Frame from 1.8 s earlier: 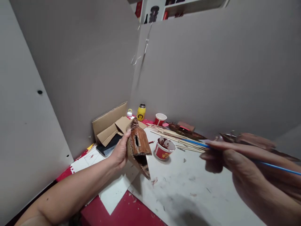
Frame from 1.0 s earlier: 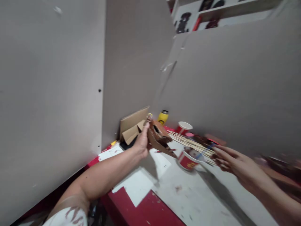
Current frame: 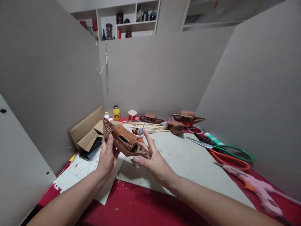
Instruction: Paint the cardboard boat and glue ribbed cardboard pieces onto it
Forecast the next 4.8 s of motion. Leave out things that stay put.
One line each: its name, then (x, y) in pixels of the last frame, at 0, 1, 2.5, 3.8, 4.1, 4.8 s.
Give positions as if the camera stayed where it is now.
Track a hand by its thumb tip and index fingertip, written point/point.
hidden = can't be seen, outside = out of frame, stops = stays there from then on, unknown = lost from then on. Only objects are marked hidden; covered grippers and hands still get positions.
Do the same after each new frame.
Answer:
brown painted cardboard boat: (125, 140) (166, 156) (168, 160) stops
blue paintbrush: (142, 129) (142, 129) (128, 105) (132, 106) stops
red paper cup of brown paint: (137, 134) (137, 134) (125, 113) (127, 113) stops
left hand: (112, 133)/(111, 127) (157, 161)/(152, 154) (129, 115)/(121, 104) (127, 113)/(124, 109) (134, 116)/(131, 110) (149, 131)/(147, 124)
right hand: (134, 157)/(145, 131) (184, 169)/(185, 144) unknown

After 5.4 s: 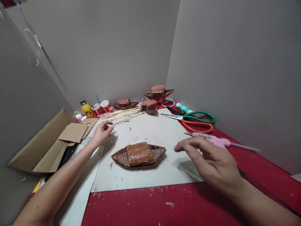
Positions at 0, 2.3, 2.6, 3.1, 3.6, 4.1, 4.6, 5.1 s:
pale wooden stick: (121, 121) (107, 119) (108, 119) (111, 117) (110, 112) (126, 118) (132, 109) (132, 104)
left hand: (114, 126)/(113, 125) (112, 134)/(111, 132) (113, 132)/(109, 131) (113, 131)/(109, 133) (109, 128)/(113, 126) (121, 141)/(129, 141) (125, 145)/(127, 148) (119, 142)/(117, 150)

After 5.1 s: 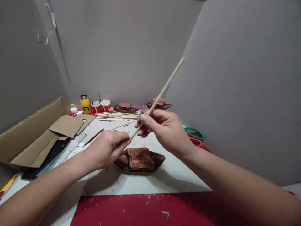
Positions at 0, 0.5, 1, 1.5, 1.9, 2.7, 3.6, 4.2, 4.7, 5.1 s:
pale wooden stick: (154, 105) (150, 92) (155, 92) (145, 104) (143, 110) (142, 105) (136, 106) (134, 108) (133, 119) (131, 118)
thin bamboo skewer: (124, 125) (124, 125) (124, 125) (124, 125) (127, 122) (116, 121) stops
left hand: (129, 141)/(125, 149) (120, 120)/(118, 132) (104, 120)/(103, 120) (115, 125)/(113, 123) (118, 126)/(117, 124) (101, 122)/(99, 122) (114, 114)/(113, 112) (109, 115)/(109, 114) (105, 111)/(105, 111) (110, 112)/(111, 114)
right hand: (139, 114)/(138, 124) (138, 93)/(139, 104) (143, 96)/(146, 105) (140, 104)/(140, 109) (138, 110)/(137, 111) (143, 108)/(141, 114) (140, 112)/(138, 117) (138, 114)/(138, 120) (136, 120)/(137, 123) (134, 120)/(133, 112)

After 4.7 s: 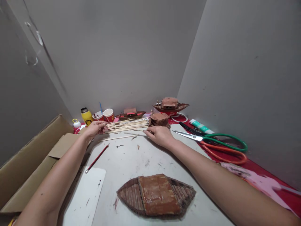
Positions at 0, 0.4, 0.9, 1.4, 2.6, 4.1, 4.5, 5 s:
pale wooden stick: (141, 131) (138, 131) (139, 120) (144, 115) (144, 116) (142, 117) stops
left hand: (107, 124)/(108, 124) (113, 126)/(115, 127) (120, 126)/(119, 123) (119, 127)/(118, 124) (118, 129)/(117, 125) (122, 130)/(121, 126) (121, 129)/(120, 125) (117, 126)/(117, 124)
right hand: (145, 131)/(146, 134) (142, 132)/(140, 122) (147, 127)/(144, 127) (150, 123)/(148, 124) (150, 125)/(149, 126) stops

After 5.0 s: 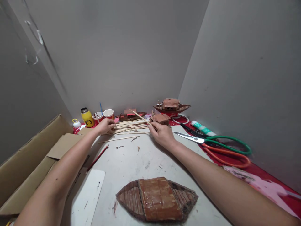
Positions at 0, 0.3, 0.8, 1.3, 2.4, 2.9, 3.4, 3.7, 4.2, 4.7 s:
pale wooden stick: (143, 119) (144, 120) (138, 133) (136, 136) (141, 143) stops
pale wooden stick: hidden (129, 122) (124, 112) (131, 113) (146, 127) (168, 117) (168, 117) (167, 118) (165, 119) (173, 112)
left hand: (117, 127)/(118, 125) (117, 126)/(117, 125) (114, 120)/(115, 119) (118, 122)/(118, 123) (128, 131)/(127, 130) (117, 128)/(116, 127) unknown
right hand: (148, 125)/(148, 127) (149, 126)/(148, 127) (145, 132)/(143, 133) (142, 128)/(141, 126) (145, 124)/(143, 125) (173, 109)/(167, 117) (168, 111)/(167, 119) (166, 111)/(165, 119) (163, 112)/(163, 119) (168, 108)/(164, 113)

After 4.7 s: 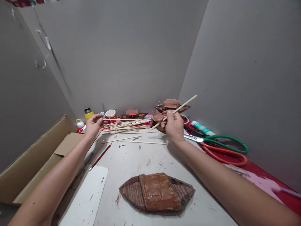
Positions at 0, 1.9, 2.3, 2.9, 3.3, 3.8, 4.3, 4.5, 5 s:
pale wooden stick: (143, 143) (143, 143) (141, 143) (131, 138) (126, 155) hidden hidden hidden hidden
pale wooden stick: (123, 120) hidden (74, 162) (108, 175) outside outside outside outside outside

